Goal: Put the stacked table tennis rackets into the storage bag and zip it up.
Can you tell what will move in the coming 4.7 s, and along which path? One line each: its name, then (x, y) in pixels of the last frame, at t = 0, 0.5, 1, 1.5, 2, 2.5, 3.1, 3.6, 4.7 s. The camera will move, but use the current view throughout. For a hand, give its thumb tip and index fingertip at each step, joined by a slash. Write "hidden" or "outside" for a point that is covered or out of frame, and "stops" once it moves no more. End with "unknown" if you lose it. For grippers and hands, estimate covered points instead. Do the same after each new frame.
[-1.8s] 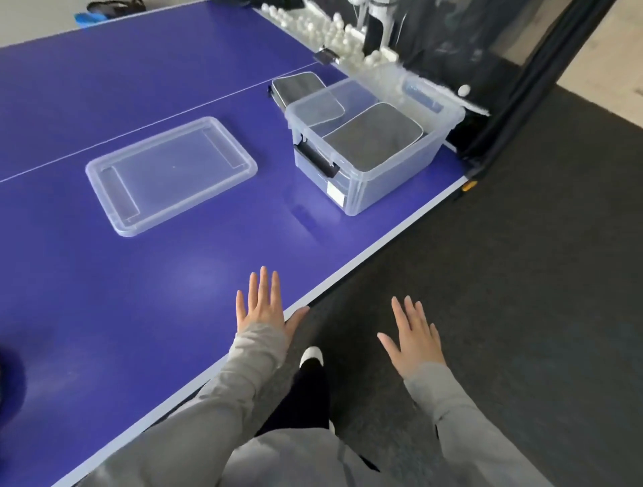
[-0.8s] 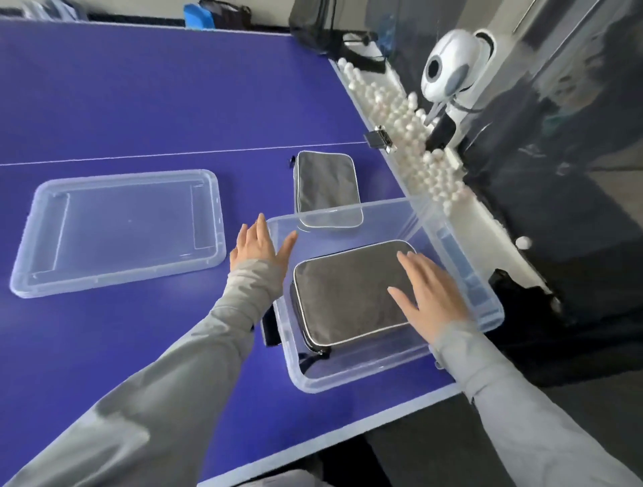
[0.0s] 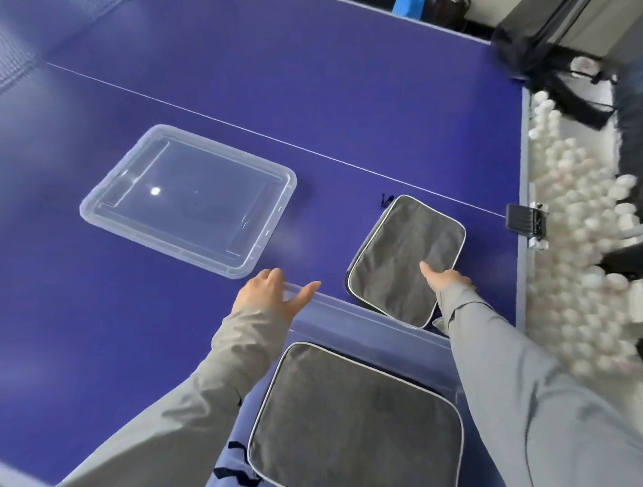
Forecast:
gray zippered racket bag: (406, 260) (408, 238) (140, 262) outside outside outside outside outside outside
left hand: (314, 280)/(280, 293) (315, 276)/(281, 285) (9, 220)/(56, 228) outside outside outside outside outside outside
right hand: (423, 262)/(449, 277) (431, 231)/(460, 231) (185, 266)/(240, 249) outside outside outside outside outside (59, 378)/(100, 365)

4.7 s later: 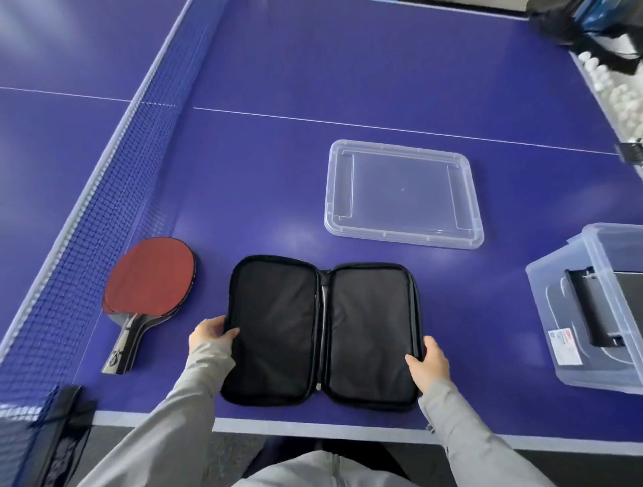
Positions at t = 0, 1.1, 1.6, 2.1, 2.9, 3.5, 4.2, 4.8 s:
gray zippered racket bag: (323, 332) (321, 332) (321, 332) (321, 332) (321, 332) (325, 331) (373, 332) (375, 337)
stacked red table tennis rackets: (147, 288) (149, 284) (244, 286) (372, 315) (373, 319) (373, 319) hidden hidden
left hand: (238, 331)/(236, 323) (149, 333)/(131, 348) (246, 339)/(228, 351) (379, 369)/(356, 370) (322, 365)/(297, 364) (245, 400)/(244, 363) (357, 350)/(326, 323) (361, 331)/(341, 332)
right hand: (410, 357)/(422, 341) (397, 356)/(401, 323) (399, 362)/(402, 326) (402, 371)/(404, 334) (404, 389)/(410, 342) (407, 400)/(411, 349) (413, 349)/(418, 353) (426, 352)/(425, 335)

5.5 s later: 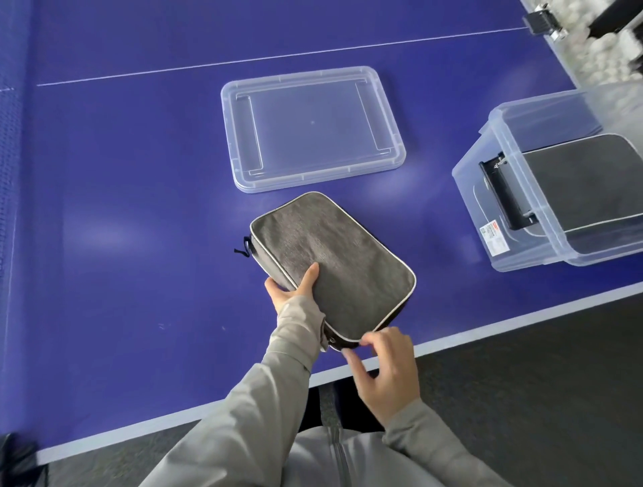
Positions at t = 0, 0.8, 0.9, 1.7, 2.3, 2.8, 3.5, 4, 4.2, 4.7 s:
gray zippered racket bag: (330, 265) (315, 257) (310, 254) (297, 265) (294, 290) (268, 289) (245, 288) (238, 230) (277, 234) (487, 289)
left hand: (314, 266)/(290, 281) (307, 255)/(280, 273) (302, 254)/(276, 271) (279, 269)/(252, 267) (279, 309)/(258, 265) (248, 310)/(229, 265) (239, 304)/(212, 264) (220, 245)/(211, 238) (263, 257)/(253, 244) (400, 260)/(378, 236)
right hand: (347, 345)/(362, 342) (364, 326)/(365, 337) (376, 325)/(379, 335) (392, 266)/(394, 267) (366, 205)/(365, 201) (346, 208)/(346, 200) (275, 207)/(271, 180) (284, 258)/(305, 245) (323, 269)/(347, 252) (618, 324)/(606, 294)

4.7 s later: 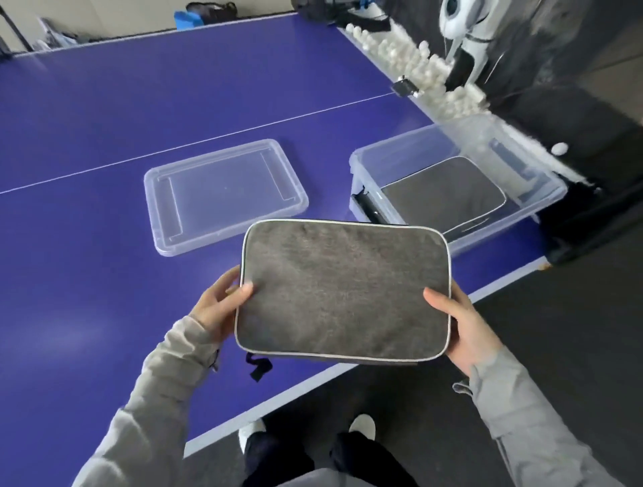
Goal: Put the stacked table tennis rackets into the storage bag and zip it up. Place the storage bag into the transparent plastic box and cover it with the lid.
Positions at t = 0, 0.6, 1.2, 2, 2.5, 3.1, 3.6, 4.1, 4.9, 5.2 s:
gray zippered racket bag: (344, 290) (478, 246) (470, 171) (440, 194) stops
transparent plastic box lid: (224, 196) (224, 196) (224, 196) (224, 196) (224, 196) (224, 196) (224, 196) (226, 193) (254, 139) (347, 118)
left hand: (258, 279)/(257, 266) (433, 274)/(399, 243) (439, 195)/(406, 173) (426, 212)/(396, 202) (424, 215)/(386, 209) (419, 172)/(366, 165) (199, 237)/(164, 238) (185, 227)/(158, 237) (195, 180)/(187, 199) (286, 158)/(276, 172)
right hand: (426, 293)/(421, 273) (579, 221)/(557, 208) (525, 151)/(521, 134) (482, 181)/(480, 162) (485, 184)/(484, 162) (458, 155)/(461, 127) (284, 166)/(292, 147) (288, 195)/(303, 184) (327, 119)/(338, 107) (427, 108)/(437, 94)

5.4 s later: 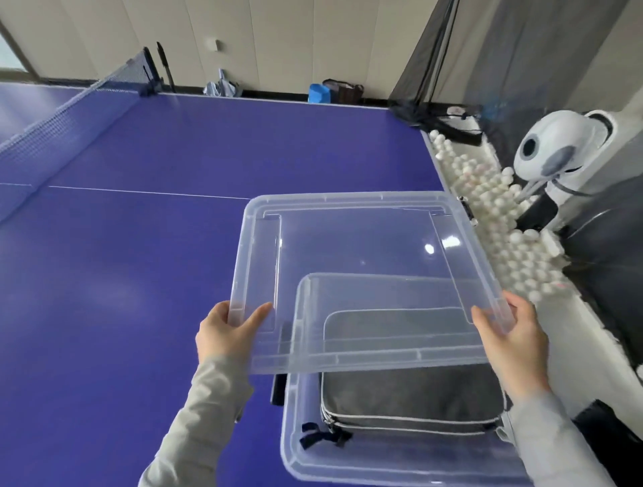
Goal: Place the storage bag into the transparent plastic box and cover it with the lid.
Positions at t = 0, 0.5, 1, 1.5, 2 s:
transparent plastic box lid: (366, 280) (422, 367) (418, 373) stops
left hand: (266, 304)/(247, 320) (315, 384)/(291, 378) (322, 398)/(289, 383) (327, 392)/(300, 384) (319, 390)/(295, 362)
right hand: (475, 308)/(498, 293) (542, 422)/(567, 398) (540, 427)/(562, 401) (517, 388)/(533, 386) (514, 391)/(549, 380)

